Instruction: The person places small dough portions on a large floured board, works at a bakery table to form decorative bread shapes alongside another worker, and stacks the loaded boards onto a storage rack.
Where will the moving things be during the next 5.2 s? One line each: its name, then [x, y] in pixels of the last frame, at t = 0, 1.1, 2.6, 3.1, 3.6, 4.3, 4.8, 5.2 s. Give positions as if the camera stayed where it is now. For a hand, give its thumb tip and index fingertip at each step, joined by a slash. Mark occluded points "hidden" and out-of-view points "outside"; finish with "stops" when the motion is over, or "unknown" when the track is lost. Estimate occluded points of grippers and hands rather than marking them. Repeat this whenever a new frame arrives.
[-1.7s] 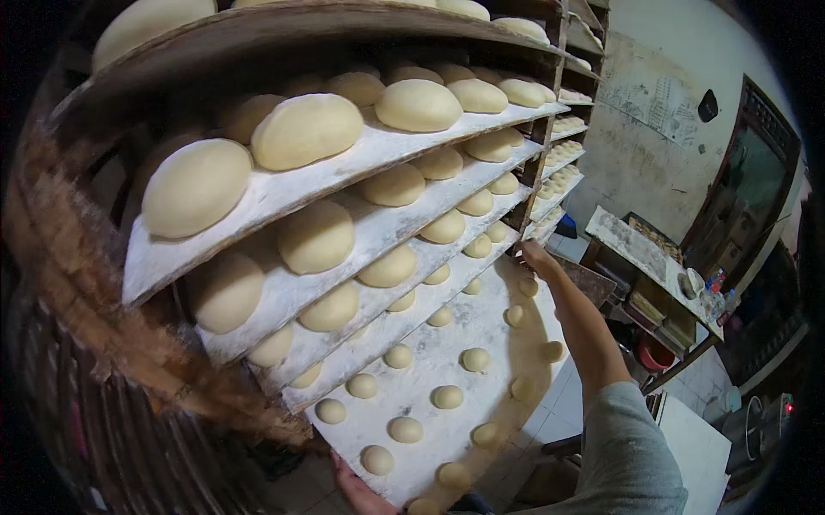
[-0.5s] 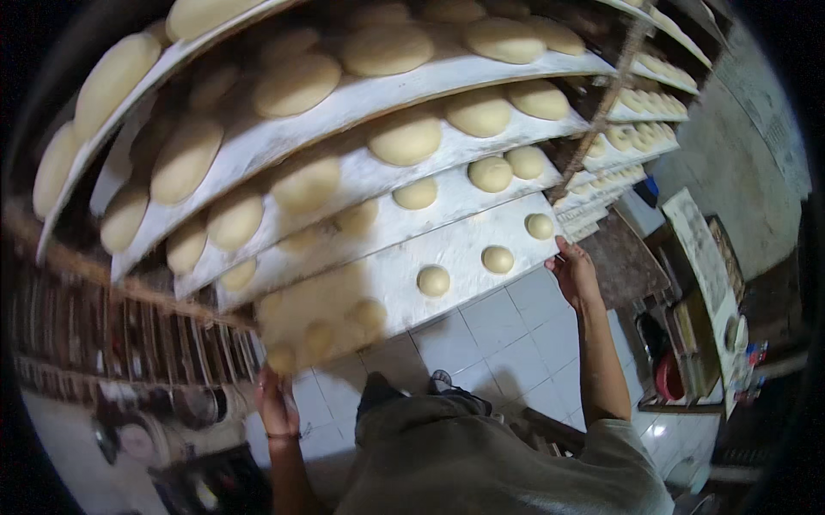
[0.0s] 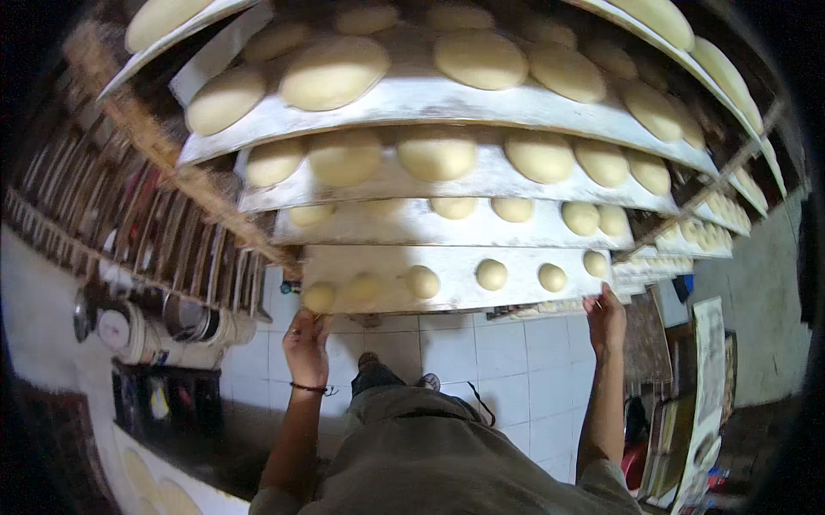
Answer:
small dough ball: hidden hidden [302, 503] [429, 514] stops
small dough ball: hidden hidden [265, 494] outside [392, 507] stops
small dough ball: hidden hidden hidden hidden hidden [271, 471] [286, 473] [279, 493]
small dough ball: hidden hidden hidden hidden hidden [262, 464] [220, 456] [223, 466]
left hand: [301, 316]/[310, 308] [337, 302]/[343, 301] [299, 500]/[303, 507] outside [328, 512]/[349, 514] [275, 470]/[280, 466] [285, 466]/[281, 471] [274, 488]/[275, 495]
right hand: [604, 288]/[596, 287] [569, 303]/[558, 295] [266, 490]/[273, 497] [367, 510]/outside [258, 466]/[262, 471] [258, 466]/[264, 469] [226, 457]/[229, 466] [233, 471]/[233, 478]

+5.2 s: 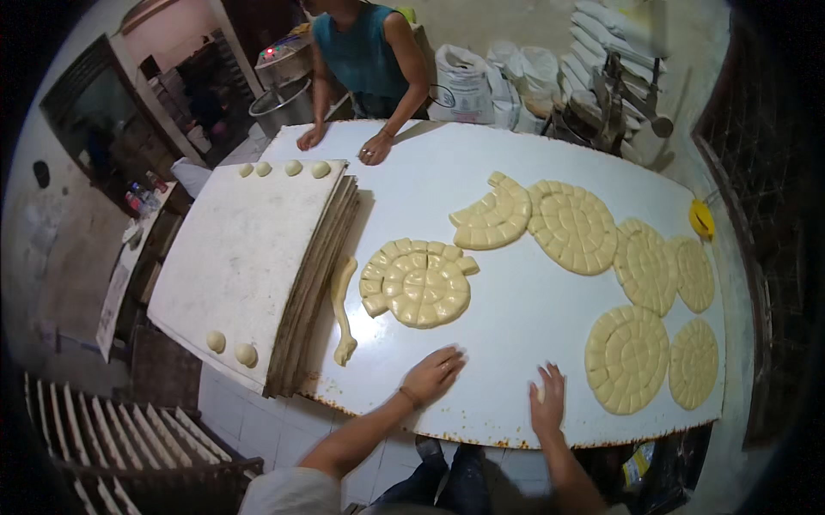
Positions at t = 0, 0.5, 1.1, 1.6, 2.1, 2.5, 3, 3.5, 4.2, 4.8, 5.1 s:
small dough ball: [443, 367] [430, 411] [466, 370] [424, 398] [462, 380] [443, 393] [236, 346] [174, 320] stops
small dough ball: [547, 393] [524, 428] [520, 393] [535, 416] [515, 401] [534, 415] [477, 397] [193, 318] [191, 330] stops
small dough ball: hidden hidden hidden hidden hidden hidden hidden hidden [450, 291] [494, 410] [507, 435]
left hand: [454, 372]/[459, 358] [442, 413]/[447, 403] [463, 396]/[467, 382] [432, 405]/[441, 396] [471, 382]/[472, 371] [455, 395]/[456, 389] [243, 352]/[238, 334] [193, 363]/[188, 361] [323, 472]/[325, 469] [470, 418]/[476, 413] [479, 428]/[482, 418]
right hand: [531, 386]/[538, 371] [505, 426]/[507, 411] [507, 394]/[513, 380] [526, 415]/[528, 403] [500, 400]/[505, 386] [519, 412]/[520, 401] [463, 405]/[473, 384] [192, 330]/[189, 309] [436, 289]/[449, 293] [487, 420]/[490, 403] [498, 438]/[508, 426]

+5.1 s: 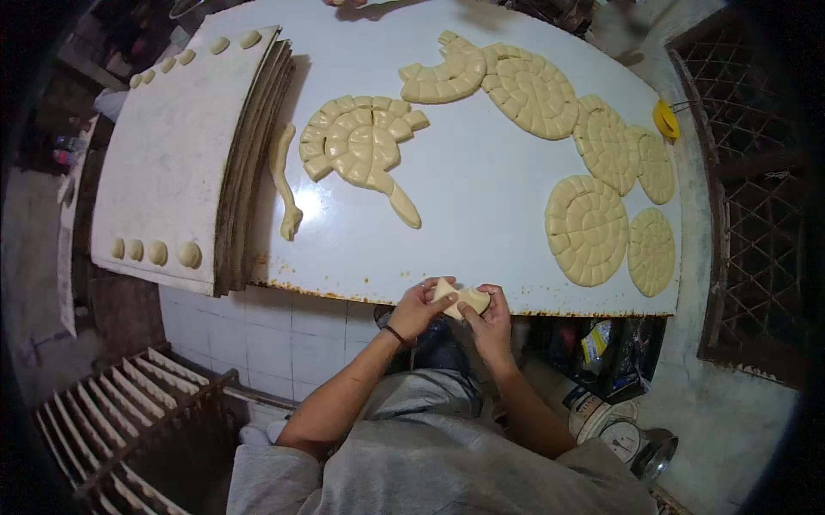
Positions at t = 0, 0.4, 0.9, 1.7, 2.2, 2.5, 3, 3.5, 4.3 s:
small dough ball: [445, 294] [426, 268] [377, 269] [411, 234] [376, 273] [394, 273] [396, 271] [89, 243] [92, 241]
small dough ball: [474, 301] [474, 267] [497, 291] [490, 253] [493, 285] [490, 285] [498, 274] [379, 254] [101, 240]
left hand: [446, 294]/[447, 283] [440, 279]/[448, 264] [381, 277]/[386, 266] [423, 235]/[425, 221] [386, 276]/[390, 264] [404, 276]/[406, 268] [389, 260]/[394, 254] [101, 236]/[92, 237] [288, 364]/[290, 360]
right hand: [466, 305]/[475, 291] [453, 271]/[457, 247] [487, 295]/[493, 277] [473, 245]/[482, 229] [481, 285]/[488, 267] [472, 285]/[474, 269] [492, 274]/[490, 265] [365, 265]/[376, 245] [104, 246]/[100, 229]

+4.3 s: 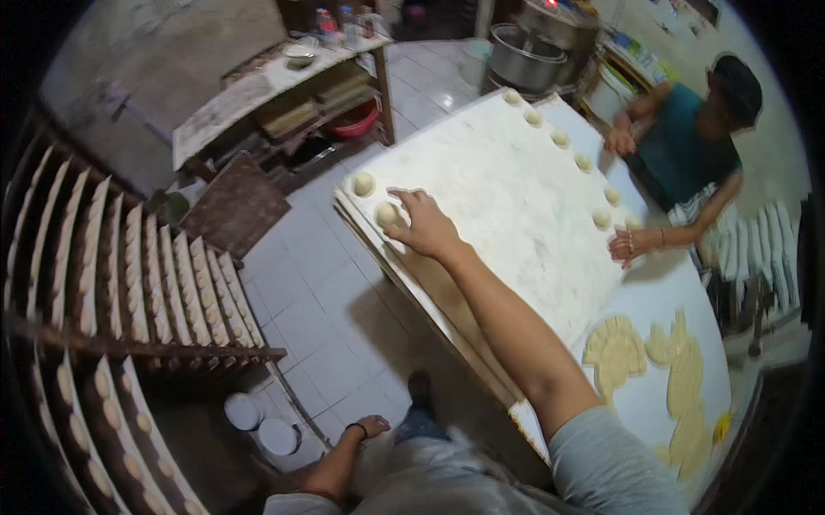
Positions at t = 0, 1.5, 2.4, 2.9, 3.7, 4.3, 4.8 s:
small dough ball: hidden [573, 448] [597, 427] [562, 443] [583, 423] [566, 435] [523, 290]
small dough ball: hidden [588, 475] [609, 461] [591, 479] [607, 462] [600, 471] [573, 338]
left hand: [386, 429]/[384, 424] [572, 458]/[583, 448] [597, 435]/[607, 425] [565, 447]/[571, 441] [587, 428]/[589, 422] [572, 438]/[570, 427] [519, 305]/[521, 280]
right hand: [386, 226]/[390, 200] [575, 470]/[582, 458] [603, 450]/[612, 443] [586, 473]/[595, 464] [597, 454]/[604, 447] [593, 467]/[596, 462] [561, 348]/[568, 320]

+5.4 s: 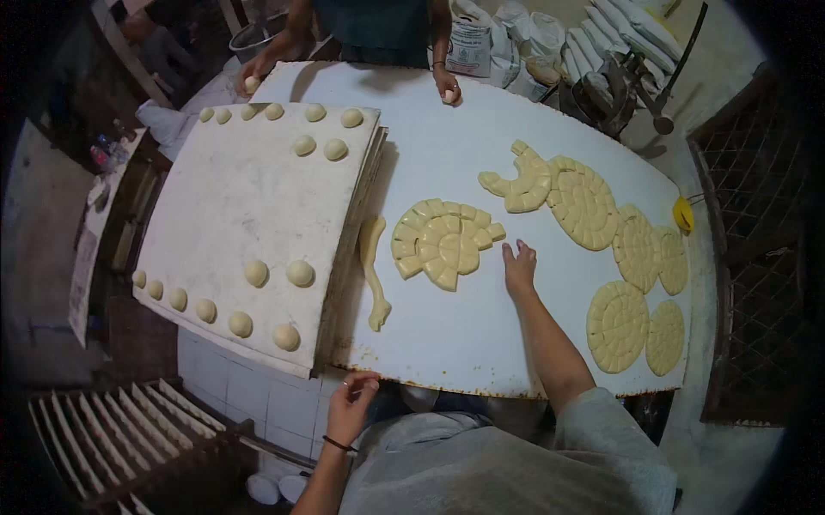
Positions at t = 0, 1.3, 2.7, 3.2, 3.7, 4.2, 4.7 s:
small dough ball: hidden [440, 361] [443, 362] [477, 333] [447, 366] [450, 370] [196, 245]
small dough ball: hidden [541, 366] [544, 372] [533, 348] [540, 375] [539, 363] [463, 336]
left hand: [372, 384]/[371, 377] [450, 365]/[454, 353] [453, 370]/[458, 360] [489, 337]/[488, 327] [460, 366]/[459, 357] [451, 365]/[446, 357] [206, 253]/[192, 236]
right hand: [500, 246]/[515, 241] [536, 368]/[536, 355] [533, 373]/[539, 357] [522, 348]/[524, 336] [528, 370]/[530, 359] [535, 360]/[533, 353] [455, 342]/[457, 319]

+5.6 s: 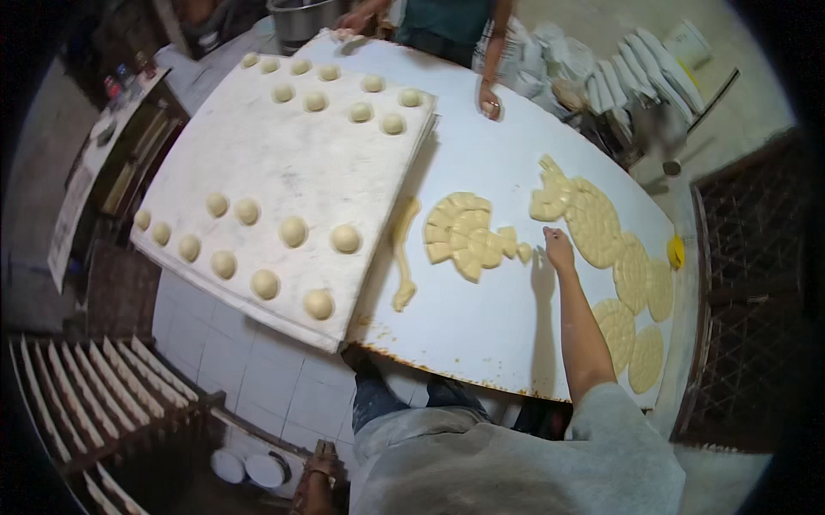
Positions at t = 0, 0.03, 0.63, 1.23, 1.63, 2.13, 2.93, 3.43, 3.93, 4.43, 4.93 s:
small dough portion: hidden hidden [529, 275] [481, 363] [455, 362] [486, 333] [413, 410] [461, 373] [447, 345] [484, 334] [448, 349]
small dough portion: hidden hidden hidden [522, 379] [532, 388] [542, 358] [415, 327] [504, 401] [540, 367] [535, 357] [545, 373]
long thin dough strip: [400, 251] [400, 251] [400, 251] [400, 251] [400, 251] [400, 251] [398, 270] [434, 298] [407, 246] stops
left hand: [335, 450]/[333, 450] [339, 445]/[337, 444] [475, 371]/[466, 354] [489, 369]/[493, 353] [471, 365]/[477, 357] [493, 345]/[494, 334] [415, 398]/[418, 397] [470, 386]/[470, 375] [451, 335]/[446, 319] [479, 340]/[483, 326] [459, 353]/[464, 345]
right hand: [533, 230]/[532, 224] [531, 233]/[531, 226] [521, 286]/[528, 269] [508, 371]/[511, 354] [521, 379]/[526, 366] [530, 357]/[537, 346] [410, 337]/[411, 330] [493, 408]/[492, 403] [529, 361]/[533, 357] [527, 356]/[532, 343] [534, 370]/[538, 360]

